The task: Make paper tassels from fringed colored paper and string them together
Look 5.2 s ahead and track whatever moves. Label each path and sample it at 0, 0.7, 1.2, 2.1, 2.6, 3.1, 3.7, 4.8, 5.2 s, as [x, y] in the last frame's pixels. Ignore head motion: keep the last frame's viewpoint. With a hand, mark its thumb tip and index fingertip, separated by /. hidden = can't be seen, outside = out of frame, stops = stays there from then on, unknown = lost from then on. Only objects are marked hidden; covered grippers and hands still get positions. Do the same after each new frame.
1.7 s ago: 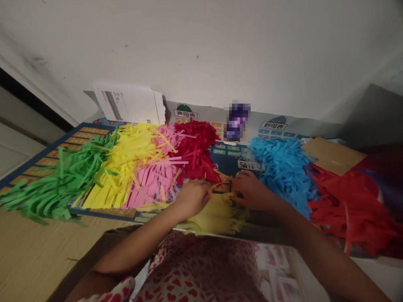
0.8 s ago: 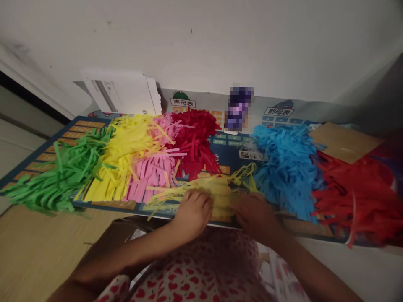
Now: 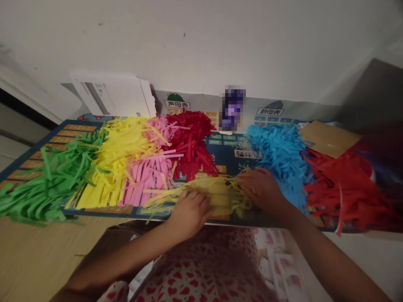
yellow fringed paper: [213, 195] [214, 194] [211, 195] [211, 184] [215, 198] [213, 199] [213, 200] [213, 193] [219, 199]
left hand: [212, 211]/[211, 201] [217, 211]/[219, 200] [214, 222]/[210, 208] [202, 189]/[201, 192] [204, 195]/[200, 201] [205, 209]/[208, 209] [205, 208]/[207, 209] [201, 194]/[200, 194] [215, 207]/[214, 195]
right hand: [243, 184]/[236, 181] [254, 165]/[255, 159] [237, 206]/[232, 207] [223, 181]/[225, 183] [228, 201]/[229, 199] [227, 205]/[228, 204] [231, 187]/[229, 181] [224, 187]/[227, 192] [223, 192]/[226, 197]

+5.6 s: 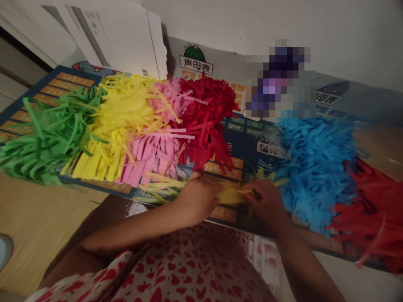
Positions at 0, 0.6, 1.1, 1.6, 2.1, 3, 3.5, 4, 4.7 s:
yellow fringed paper: [228, 195] [221, 195] [220, 193] [224, 193] [227, 194] [220, 193] [218, 187] [219, 187] [225, 188]
left hand: [216, 199]/[217, 196] [209, 186]/[203, 188] [208, 181]/[202, 184] [213, 185]/[212, 181] [209, 192]/[212, 192] [213, 199]/[214, 198] [206, 185]/[202, 189] [206, 180]/[196, 187] [213, 194]/[212, 190]
right hand: [239, 190]/[239, 191] [239, 187]/[242, 195] [241, 187]/[244, 195] [248, 184]/[249, 183] [259, 209]/[261, 202] [229, 199]/[227, 202] [234, 189]/[235, 192] [233, 186]/[237, 191] [238, 194]/[237, 195]

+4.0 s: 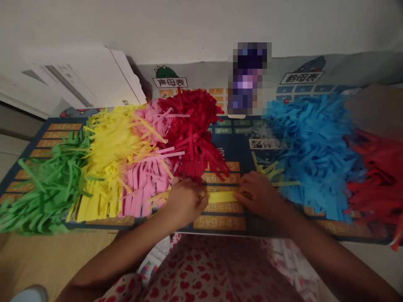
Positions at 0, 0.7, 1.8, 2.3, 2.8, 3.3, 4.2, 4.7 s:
yellow fringed paper: [221, 197] [226, 197] [221, 193] [221, 193] [228, 192] [225, 187] [226, 192] [224, 193]
left hand: [206, 193]/[198, 202] [215, 206]/[214, 202] [206, 196]/[204, 196] [206, 192]/[201, 196] [219, 202]/[218, 198] [216, 193]/[214, 194] [213, 196]/[215, 194] [211, 192]/[209, 193]
right hand: [235, 192]/[240, 197] [241, 201]/[240, 201] [235, 192]/[238, 192] [236, 189]/[242, 191] [241, 193]/[242, 195] [231, 187]/[229, 182] [241, 192]/[239, 193] [238, 190]/[241, 191]

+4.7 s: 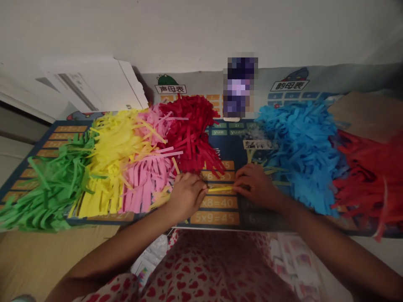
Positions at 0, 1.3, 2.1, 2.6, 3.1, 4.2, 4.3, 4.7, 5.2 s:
yellow fringed paper: [219, 190] [219, 216] [210, 245] [202, 212] [207, 201] [207, 203] [206, 203] [207, 202] [207, 199]
thin silver twist tie: hidden hidden hidden [256, 141] [244, 150] hidden hidden hidden [233, 169]
left hand: [207, 189]/[205, 190] [219, 195]/[221, 194] [237, 208]/[240, 207] [212, 154]/[206, 163] [226, 162]/[223, 167] [227, 173]/[228, 167] [227, 174]/[228, 171] [230, 175]/[228, 172] [229, 175]/[225, 170]
right hand: [233, 187]/[235, 187] [226, 198]/[224, 200] [239, 203]/[239, 206] [263, 141]/[262, 142] [249, 152]/[245, 152] [227, 168]/[228, 168] [227, 169]/[227, 169] [227, 173]/[229, 173] [233, 169]/[236, 169]

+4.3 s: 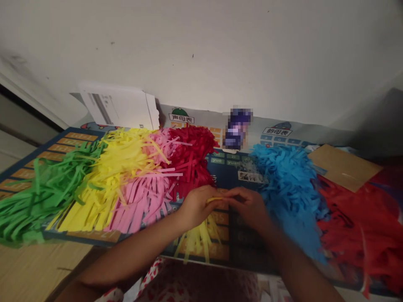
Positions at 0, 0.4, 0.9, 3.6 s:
yellow fringed paper: [200, 229] [201, 229] [202, 226] [217, 289]
thin silver twist tie: hidden hidden [229, 198] [237, 239]
left hand: [224, 202]/[225, 199] [226, 203]/[224, 200] [225, 203]/[222, 198] [233, 241]/[223, 230]
right hand: [224, 197]/[223, 198] [223, 201]/[225, 201] [229, 198]/[231, 198] [246, 249]/[243, 259]

